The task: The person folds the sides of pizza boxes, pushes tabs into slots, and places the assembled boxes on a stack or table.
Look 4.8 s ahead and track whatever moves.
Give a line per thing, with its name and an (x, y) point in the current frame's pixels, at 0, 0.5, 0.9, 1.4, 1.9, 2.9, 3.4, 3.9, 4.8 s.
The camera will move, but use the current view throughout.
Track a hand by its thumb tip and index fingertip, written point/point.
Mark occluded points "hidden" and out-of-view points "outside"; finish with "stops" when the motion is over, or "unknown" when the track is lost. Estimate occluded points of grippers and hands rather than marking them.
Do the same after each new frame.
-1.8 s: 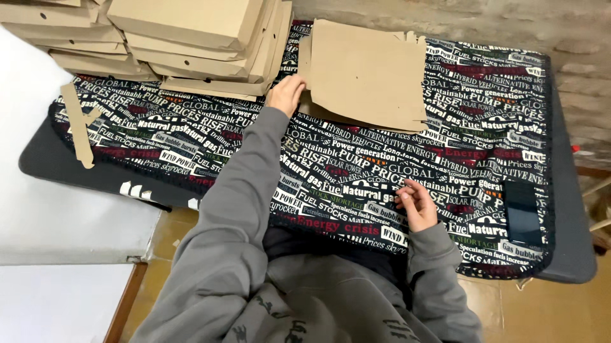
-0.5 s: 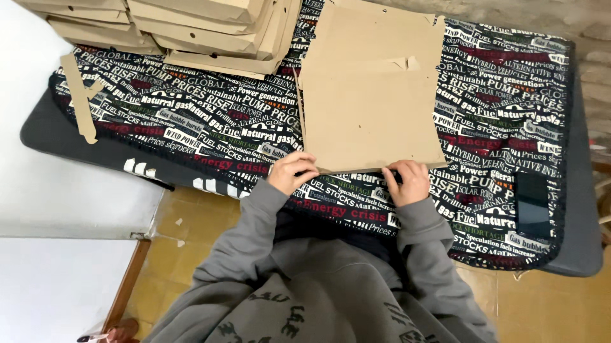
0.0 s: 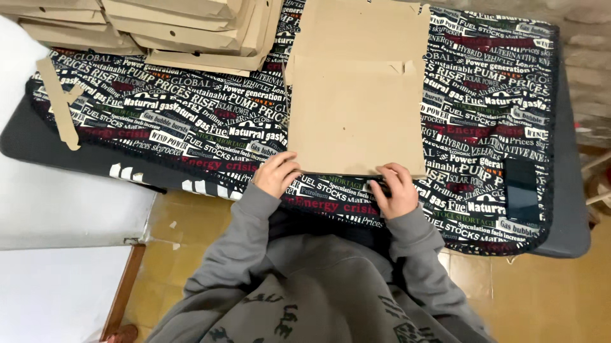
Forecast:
plain cardboard pizza box half: (353, 124) (336, 133) (335, 132) (334, 137) (336, 134) (331, 154) (331, 153) (333, 155) (347, 168)
left hand: (300, 172)/(301, 168) (307, 180)/(310, 160) (381, 211)/(379, 208) (376, 209)/(366, 211) (371, 213)/(359, 208) (366, 231)/(352, 238) (367, 234)/(352, 238) (374, 255)/(359, 227) (275, 177)/(273, 159)
right hand: (372, 180)/(377, 170) (401, 197)/(400, 186) (389, 203)/(388, 189) (379, 199)/(378, 198) (372, 200)/(368, 197) (428, 132)/(431, 127) (429, 126)/(416, 121) (416, 128)/(416, 121) (435, 122)/(425, 122)

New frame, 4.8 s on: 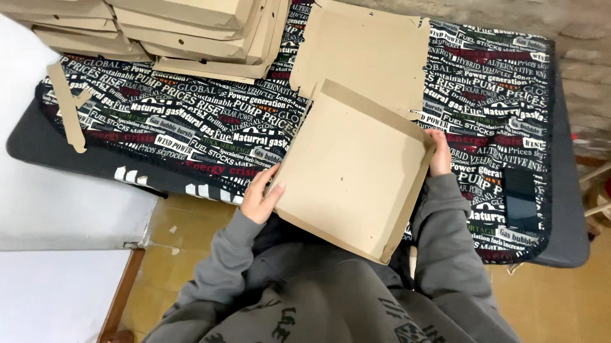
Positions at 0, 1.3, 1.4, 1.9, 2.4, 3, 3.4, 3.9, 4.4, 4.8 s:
plain cardboard pizza box half: (349, 175) (343, 165) (342, 166) (344, 154) (327, 109) (366, 160) (378, 175) (379, 173) (380, 172) (374, 176)
cardboard pizza box half with finger hole: (363, 55) (363, 55) (363, 55) (363, 55) (363, 55) (363, 55) (363, 55) (376, 50) (387, 51) (360, 17)
left hand: (279, 182)/(277, 165) (279, 184)/(271, 163) (282, 186)/(271, 163) (274, 188)/(267, 160) (240, 147)/(235, 120) (287, 180)/(282, 155) (301, 96)/(289, 88) (301, 65)/(305, 63) (317, 71)/(315, 71) (289, 15)/outside
right hand: (436, 132)/(426, 131) (410, 185)/(407, 182) (398, 192)/(404, 184) (412, 185)/(412, 169) (415, 181)/(409, 169) (432, 182)/(424, 169) (437, 205)/(441, 184) (447, 209)/(444, 186) (446, 211)/(443, 188) (444, 211)/(440, 189)

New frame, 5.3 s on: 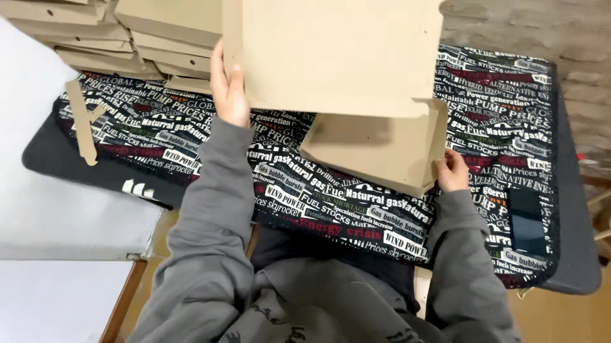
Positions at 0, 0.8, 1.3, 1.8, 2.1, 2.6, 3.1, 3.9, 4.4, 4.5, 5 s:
plain cardboard pizza box half: (372, 143) (376, 96) stops
cardboard pizza box half with finger hole: (334, 38) (359, 157) (355, 162) (360, 162) (362, 164) (366, 188) (363, 201) (351, 185) (345, 164) (340, 158) (338, 155)
left hand: (235, 63)/(220, 36) (274, 181)/(282, 176) (288, 216)/(298, 204) (301, 218)/(295, 214) (302, 231)/(303, 213) (277, 228)/(275, 229) (270, 238)/(270, 238) (270, 235)/(270, 234) (269, 189)/(264, 170) (293, 196)/(294, 183) (351, 231)/(346, 235)
right hand: (438, 161)/(438, 148) (418, 230)/(420, 222) (421, 222)/(425, 224) (419, 224)/(423, 224) (414, 229)/(418, 228) (455, 190)/(457, 175) (453, 155)/(447, 148) (482, 163)/(457, 148) (401, 206)/(404, 183) (395, 210)/(400, 186) (366, 226)/(366, 220)

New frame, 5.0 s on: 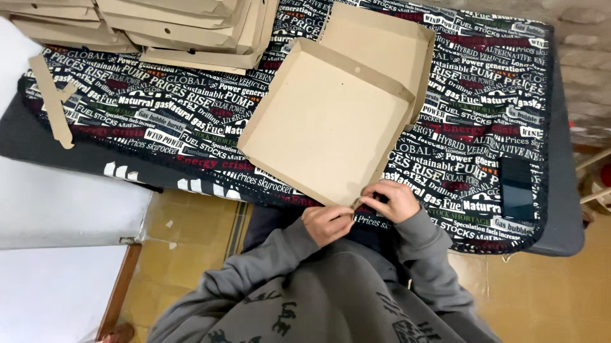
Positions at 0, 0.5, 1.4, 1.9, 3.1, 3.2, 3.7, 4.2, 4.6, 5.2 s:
plain cardboard pizza box half: (379, 46) (379, 46) (379, 46) (379, 46) (379, 46) (367, 66) (377, 65) (363, 8) (382, 7) (350, 96)
cardboard pizza box half with finger hole: (329, 126) (329, 124) (339, 163) (339, 162) (352, 187) (354, 198) (357, 192) (344, 163) (342, 173) (342, 173)
left hand: (344, 207)/(340, 210) (349, 208)/(339, 215) (271, 102)/(272, 89) (280, 92)/(280, 87) (289, 99)/(291, 103) (301, 86)/(294, 88) (307, 72)/(298, 59) (298, 23)/(300, 14) (284, 20)/(274, 5) (291, 60)/(295, 52)
right hand: (360, 201)/(360, 195) (357, 200)/(356, 196) (403, 205)/(413, 217) (404, 203)/(413, 215) (426, 219)/(427, 192) (431, 229)/(430, 201) (433, 228)/(432, 204) (411, 196)/(409, 176) (450, 92)/(473, 74) (434, 103)/(433, 86)

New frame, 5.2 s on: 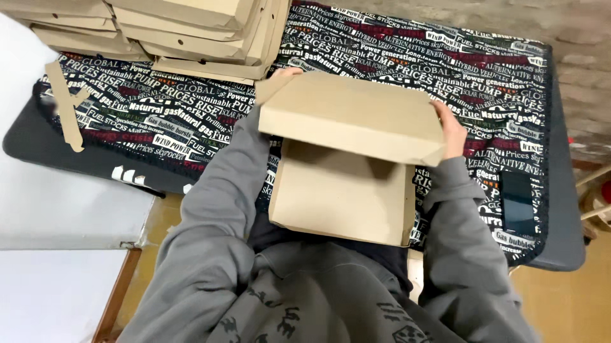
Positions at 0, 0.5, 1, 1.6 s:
plain cardboard pizza box half: (351, 110) (342, 144) (346, 156) (350, 161)
cardboard pizza box half with finger hole: (342, 191) (342, 191) (342, 191) (345, 245)
left hand: (295, 73)/(299, 65) (280, 141)/(288, 125) (290, 218)/(281, 178) (291, 228)/(283, 193)
right hand: (433, 117)/(432, 101) (404, 165)/(420, 134) (420, 184)/(421, 168) (392, 266)/(406, 223)

